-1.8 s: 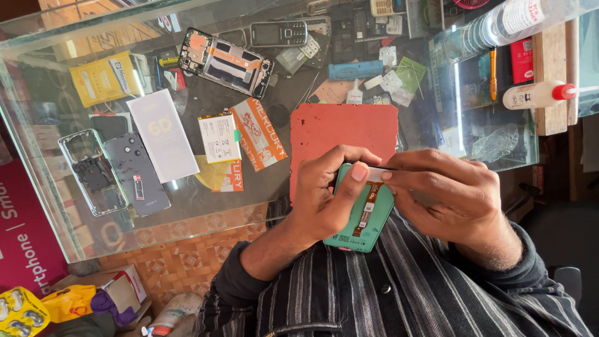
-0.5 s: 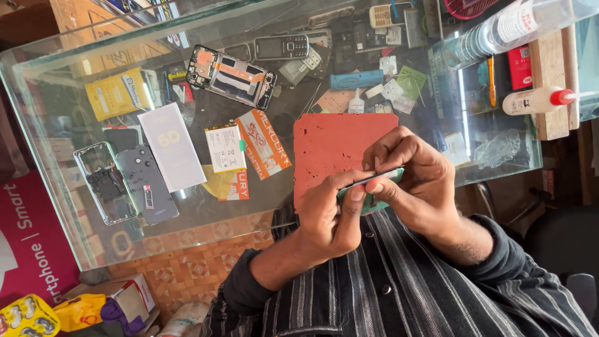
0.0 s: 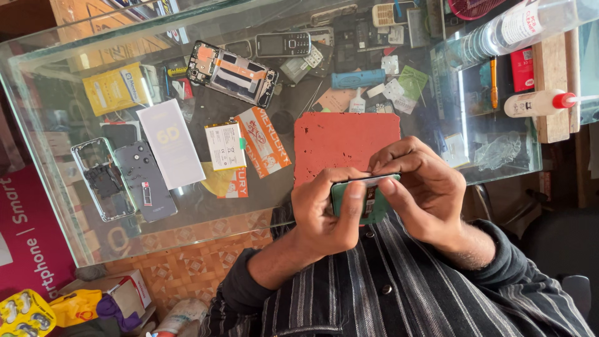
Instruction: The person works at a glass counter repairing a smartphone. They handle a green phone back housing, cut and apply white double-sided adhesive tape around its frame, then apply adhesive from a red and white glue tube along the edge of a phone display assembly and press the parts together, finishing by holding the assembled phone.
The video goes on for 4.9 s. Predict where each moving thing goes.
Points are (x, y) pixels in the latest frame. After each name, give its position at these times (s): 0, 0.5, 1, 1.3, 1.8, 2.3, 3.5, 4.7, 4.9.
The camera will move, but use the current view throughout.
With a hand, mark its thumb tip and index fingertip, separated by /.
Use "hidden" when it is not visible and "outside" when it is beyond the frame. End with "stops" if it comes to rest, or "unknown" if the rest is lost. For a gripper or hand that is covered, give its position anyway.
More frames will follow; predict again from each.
green-backed phone display panel: (367, 198) (353, 201) (313, 152) (267, 112) (218, 122) (214, 130) (207, 134) stops
phone mid-frame chassis: (232, 74) (232, 74) (232, 74) (232, 74) (232, 74) (232, 74) (304, 135) (322, 150) (322, 149)
white phone battery: (226, 146) (226, 146) (226, 146) (219, 140) (193, 138) (195, 138) (191, 147) stops
left hand: (361, 184)/(360, 179) (348, 174)/(356, 165) (252, 156)/(232, 137) (243, 145)/(204, 136) (190, 150)/(165, 137) (202, 150)/(190, 142) (282, 138)/(261, 116) (316, 120)/(306, 114) (320, 118)/(306, 112)
right hand: (388, 181)/(381, 174) (376, 168)/(377, 166) (348, 113)/(348, 104) (308, 123)/(308, 89) (250, 135)/(257, 119) (241, 153)/(242, 125) (344, 132)/(317, 130) (434, 117)/(446, 104) (472, 103)/(478, 98)

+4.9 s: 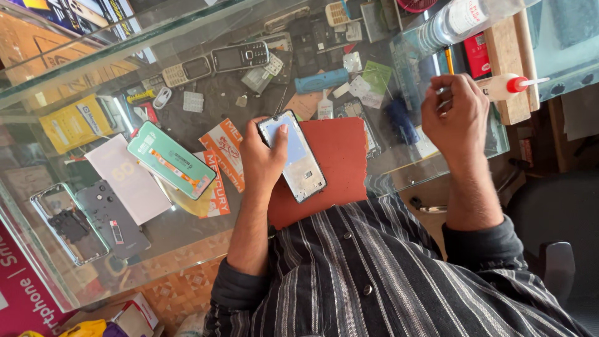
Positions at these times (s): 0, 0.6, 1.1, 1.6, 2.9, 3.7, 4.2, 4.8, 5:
red and white glue tube: (325, 110) (325, 110) (335, 106) (345, 102) (388, 173) (454, 131) (399, 133) (340, 143) (336, 143)
left hand: (285, 126)/(271, 121) (285, 139)/(262, 119) (285, 151)/(265, 129) (284, 152)/(266, 133) (323, 180)/(331, 164) (355, 106)/(342, 109) (302, 141)/(262, 130) (289, 145)/(284, 129) (289, 145)/(285, 131)
right hand: (429, 93)/(434, 88) (372, 167)/(370, 149) (307, 147)/(304, 129) (331, 125)/(332, 106) (413, 175)/(389, 154) (463, 147)/(458, 124) (414, 140)/(405, 120) (346, 156)/(346, 129) (341, 155)/(341, 130)

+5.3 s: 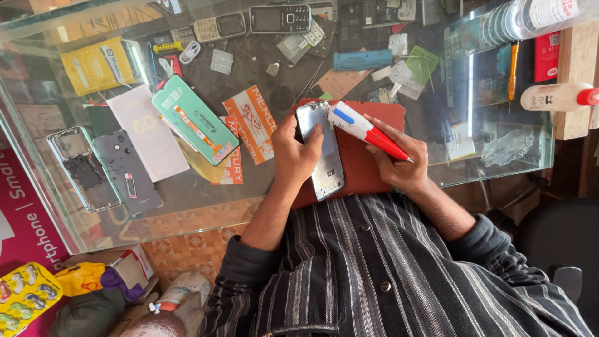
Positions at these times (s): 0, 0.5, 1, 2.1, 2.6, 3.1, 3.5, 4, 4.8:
phone mid-frame chassis: (320, 151) (321, 151) (321, 151) (321, 151) (321, 150) (321, 151) (310, 145) (312, 120) (311, 120)
red and white glue tube: (368, 132) (368, 131) (368, 131) (369, 132) (369, 131) (420, 128) (394, 121) (358, 98) (349, 100)
red rubber work mat: (348, 152) (348, 152) (348, 152) (348, 152) (348, 152) (346, 150) (333, 136) (322, 119) (322, 119)
left hand: (318, 126)/(317, 110) (318, 126)/(317, 111) (318, 126)/(316, 109) (318, 125)/(316, 107) (318, 126)/(316, 110) (316, 132)/(298, 121) (305, 122)/(287, 115) (305, 92)/(289, 61) (298, 90)/(290, 62)
right hand: (368, 145)/(375, 118) (367, 145)/(375, 119) (369, 144)/(377, 119) (369, 144)/(379, 120) (370, 143)/(378, 120) (417, 144)/(424, 123) (401, 133)/(399, 114) (359, 115)/(367, 84) (353, 115)/(355, 84)

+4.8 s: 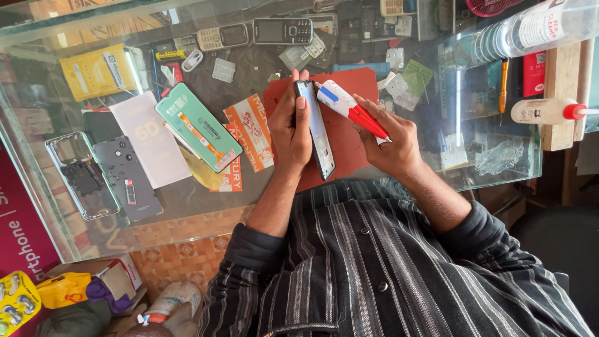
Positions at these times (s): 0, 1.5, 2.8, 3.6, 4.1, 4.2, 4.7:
red and white glue tube: (352, 110) (353, 118) (358, 133) (359, 142) (360, 145) (361, 147) (363, 152)
right hand: (355, 125)/(358, 95) (363, 133)/(362, 107) (367, 147)/(366, 121) (368, 154)/(369, 130) (370, 159)/(370, 134) (370, 160)/(370, 135) (374, 165)/(373, 142)

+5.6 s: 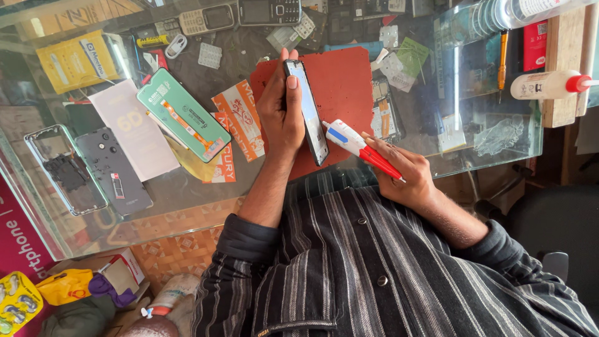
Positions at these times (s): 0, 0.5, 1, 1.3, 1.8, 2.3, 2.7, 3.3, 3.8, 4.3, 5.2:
phone mid-frame chassis: (307, 112) (307, 112) (307, 113) (307, 113) (307, 113) (285, 99) (294, 113) (300, 112) stops
red and white glue tube: (363, 149) (365, 156) (369, 163) (371, 167) (375, 174) (408, 143) (366, 128) (359, 123) (359, 124) (359, 128) (361, 141)
left hand: (293, 79)/(285, 51) (293, 79)/(284, 51) (292, 80)/(284, 52) (292, 79)/(284, 51) (292, 79)/(284, 51) (270, 90)/(268, 101) (298, 136)/(292, 126) (308, 136)/(301, 129) (309, 136)/(302, 127) stops
right hand: (372, 161)/(371, 137) (375, 166)/(374, 145) (381, 173)/(379, 152) (384, 176)/(380, 154) (387, 181)/(385, 161) (404, 157)/(410, 133) (368, 140)/(377, 114) (364, 136)/(370, 108) (366, 138)/(368, 110) (373, 143)/(369, 114) (376, 156)/(370, 129)

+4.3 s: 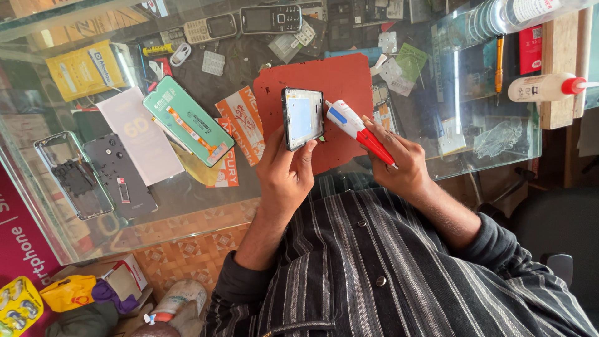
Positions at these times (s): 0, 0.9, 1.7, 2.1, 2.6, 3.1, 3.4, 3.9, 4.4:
phone mid-frame chassis: (303, 117) (303, 118) (304, 118) (304, 119) (300, 120) (306, 136) (318, 144) (317, 125) (328, 122)
red and white glue tube: (359, 132) (361, 145) (363, 154) (364, 160) (377, 165) (440, 125) (431, 124) (377, 122) (366, 110)
left hand: (311, 140)/(305, 130) (312, 141)/(307, 132) (312, 142)/(307, 132) (312, 141)/(308, 132) (311, 144)/(302, 133) (215, 134)/(280, 120) (265, 116)/(310, 133) (305, 127)/(306, 130) (321, 127)/(320, 130)
right hand: (373, 146)/(369, 118) (376, 159)/(371, 132) (375, 167)/(374, 144) (377, 170)/(374, 147) (383, 173)/(387, 151) (436, 136)/(446, 115) (428, 133)/(438, 113) (377, 135)/(387, 110) (371, 124)/(377, 99)

